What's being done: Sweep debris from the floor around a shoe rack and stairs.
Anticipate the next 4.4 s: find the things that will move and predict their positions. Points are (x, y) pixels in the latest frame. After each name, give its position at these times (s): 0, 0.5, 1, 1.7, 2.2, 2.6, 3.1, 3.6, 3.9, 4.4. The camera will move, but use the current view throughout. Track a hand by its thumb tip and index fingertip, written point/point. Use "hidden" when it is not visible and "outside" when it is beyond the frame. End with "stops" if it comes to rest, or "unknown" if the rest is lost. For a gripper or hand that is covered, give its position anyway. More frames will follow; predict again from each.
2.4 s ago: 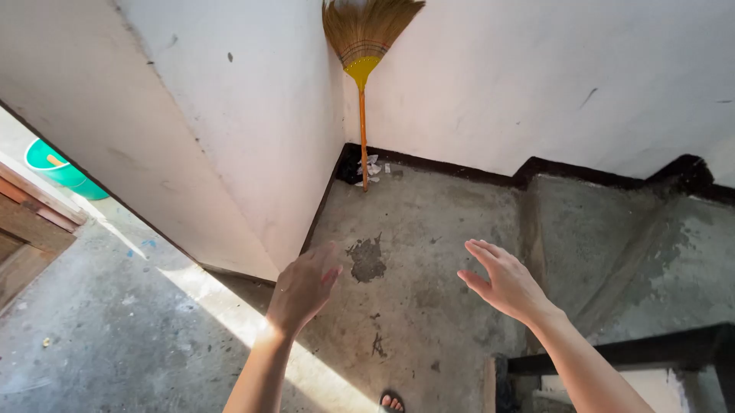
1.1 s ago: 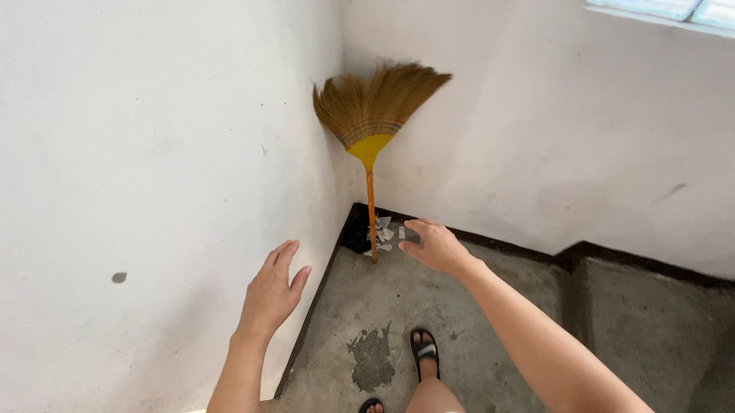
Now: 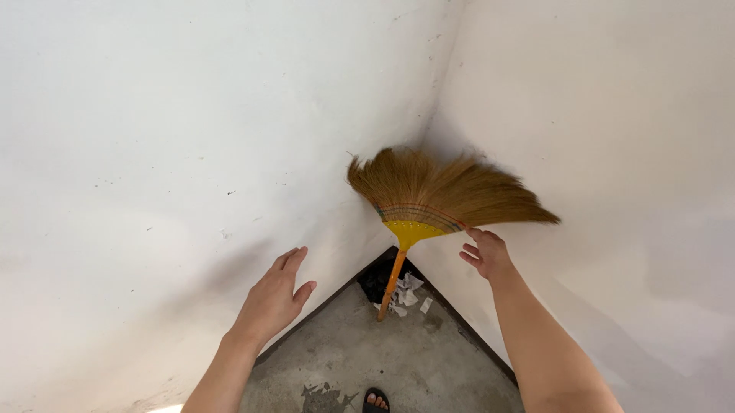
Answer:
straw broom with orange handle: (405, 239) (405, 238) (396, 258) outside outside outside outside outside outside hidden
left hand: (314, 282)/(302, 249) (322, 279)/(312, 248) (320, 314)/(309, 277) outside outside outside outside unknown
right hand: (468, 229)/(482, 232) (455, 223)/(460, 219) (436, 259)/(438, 247) outside outside outside outside outside outside unknown

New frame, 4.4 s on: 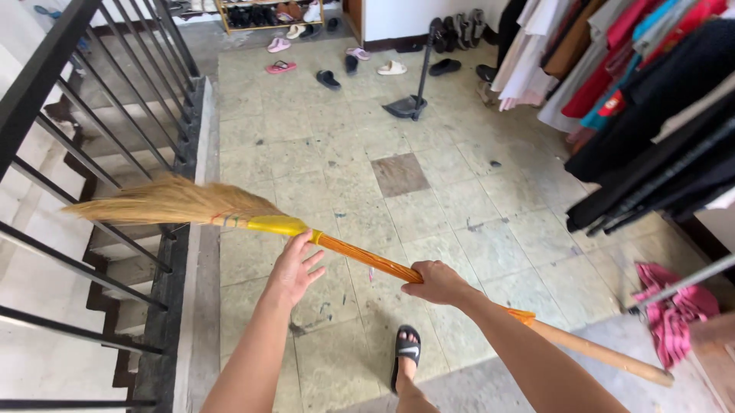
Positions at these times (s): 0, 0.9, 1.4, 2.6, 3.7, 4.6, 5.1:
straw broom with orange handle: (315, 236) (332, 100) (285, 64) (271, 19) outside outside outside
left hand: (308, 232)/(306, 230) (308, 141)/(302, 148) (266, 82)/(266, 88) (250, 19)/(249, 26) outside outside outside
right hand: (405, 289)/(415, 282) (381, 127)/(388, 131) (329, 78)/(332, 79) (301, 12)/(302, 15) outside outside outside

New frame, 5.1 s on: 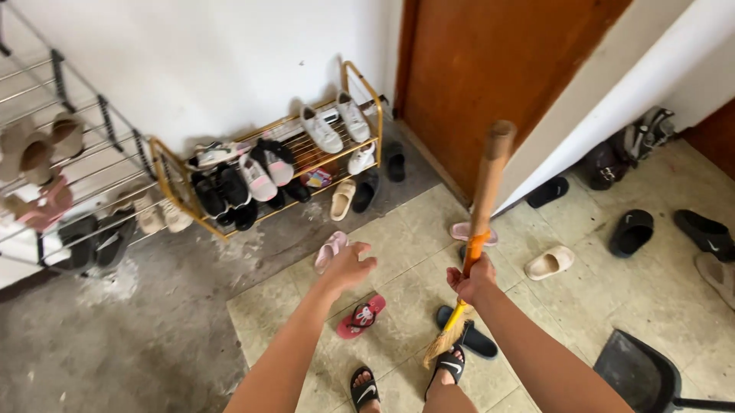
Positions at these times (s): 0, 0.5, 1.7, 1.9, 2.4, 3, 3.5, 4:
straw broom with orange handle: (463, 302) (505, 250) (558, 206) (560, 200) (558, 205) (551, 196) stops
left hand: (374, 262)/(367, 249) (448, 215)/(439, 206) (502, 171)/(488, 167) (520, 170)/(505, 166) (534, 158)/(514, 158) (532, 161)/(509, 158) (471, 166)/(451, 163) (386, 126)/(376, 127)
right hand: (481, 252)/(466, 260) (566, 208)/(541, 217) (667, 144)/(627, 153) (652, 141)/(620, 154) (629, 126)/(596, 148) (580, 137)/(573, 143) (510, 115)/(507, 123) (439, 89)/(437, 96)

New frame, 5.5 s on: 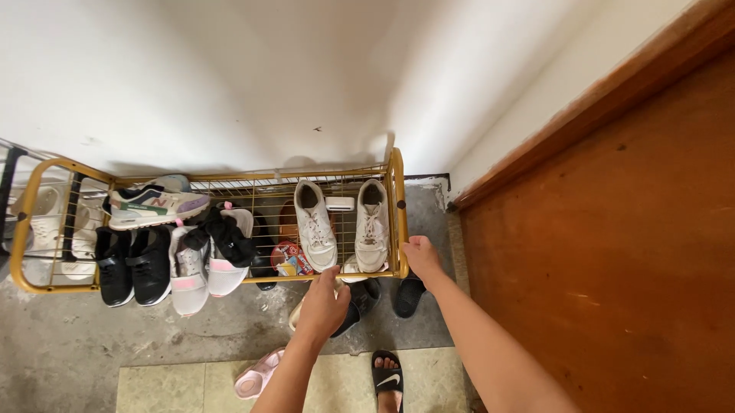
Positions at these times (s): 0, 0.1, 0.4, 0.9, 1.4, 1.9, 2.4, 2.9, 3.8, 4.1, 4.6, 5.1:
yellow metal shoe rack with shoes: (235, 229) (236, 230) (237, 228) (237, 229) (244, 247) (243, 264) (242, 270) stops
left hand: (345, 287)/(335, 267) (347, 274)/(337, 253) (345, 262)/(334, 239) (331, 281)/(314, 252) (325, 325)/(312, 290) (319, 385)/(309, 346) outside/(283, 387) outside outside outside outside outside
right hand: (404, 243)/(410, 239) (400, 238)/(407, 230) (397, 237)/(410, 214) (402, 247)/(414, 212) (406, 285)/(421, 250) (407, 325)/(426, 290) (402, 336)/(419, 303) (309, 344)/(312, 305) (131, 391)/(146, 363) (54, 390)/(78, 358) (4, 345)/(34, 317) outside

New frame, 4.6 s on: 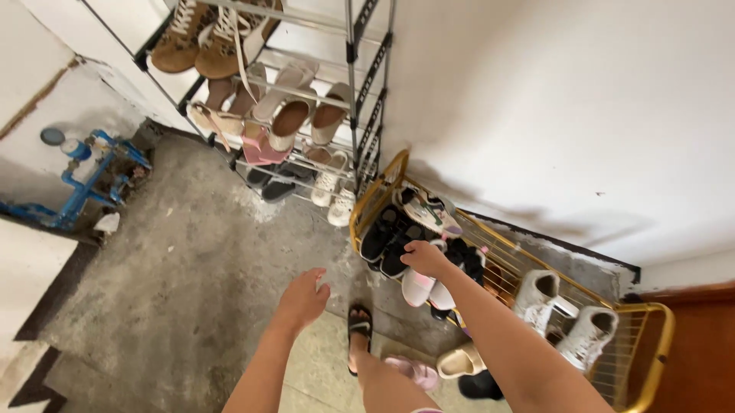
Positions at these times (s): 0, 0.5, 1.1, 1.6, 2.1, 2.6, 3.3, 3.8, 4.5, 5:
yellow metal shoe rack with shoes: (482, 275) (482, 275) (482, 275) (482, 275) (472, 270) (473, 276) (437, 319) (422, 332) (414, 351) (414, 351)
left hand: (325, 285)/(322, 270) (312, 223)/(312, 212) (330, 217)/(334, 205) (325, 218)/(329, 203) (338, 222)/(343, 204) (328, 230)/(331, 209) (291, 260)/(302, 240) (277, 280)/(290, 257) (275, 307)/(288, 283) (276, 306)/(289, 281)
right hand: (403, 259)/(408, 248) (371, 221)/(379, 216) (364, 225)/(375, 221) (353, 216)/(363, 211) (359, 203)/(381, 196) (357, 224)/(377, 214) (329, 260)/(355, 251) (321, 282)/(345, 269) (318, 296)/(335, 288) (319, 287)/(323, 282)

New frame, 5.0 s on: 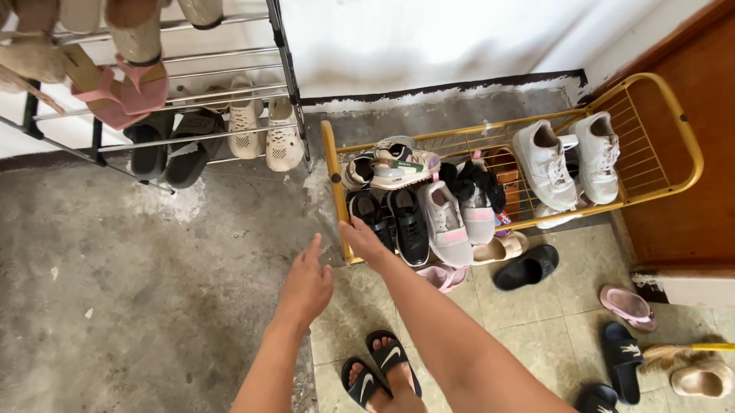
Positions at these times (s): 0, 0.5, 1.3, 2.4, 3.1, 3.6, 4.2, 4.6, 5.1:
yellow metal shoe rack with shoes: (488, 184) (485, 184) (496, 205) (471, 199) (471, 199) (471, 199) (471, 199) (452, 204) (457, 198)
left hand: (327, 268)/(314, 235) (326, 261)/(313, 226) (354, 273)/(342, 234) (541, 364)/(527, 330) outside outside/(725, 257) outside/(727, 154) (697, 149)/(666, 137) (696, 138)/(674, 126)
right hand: (341, 224)/(337, 220) (344, 205)/(337, 205) (359, 255)/(355, 266) (641, 338)/(622, 331) outside outside (730, 191)/(722, 186) (690, 166)/(681, 155) (686, 147)/(675, 138)

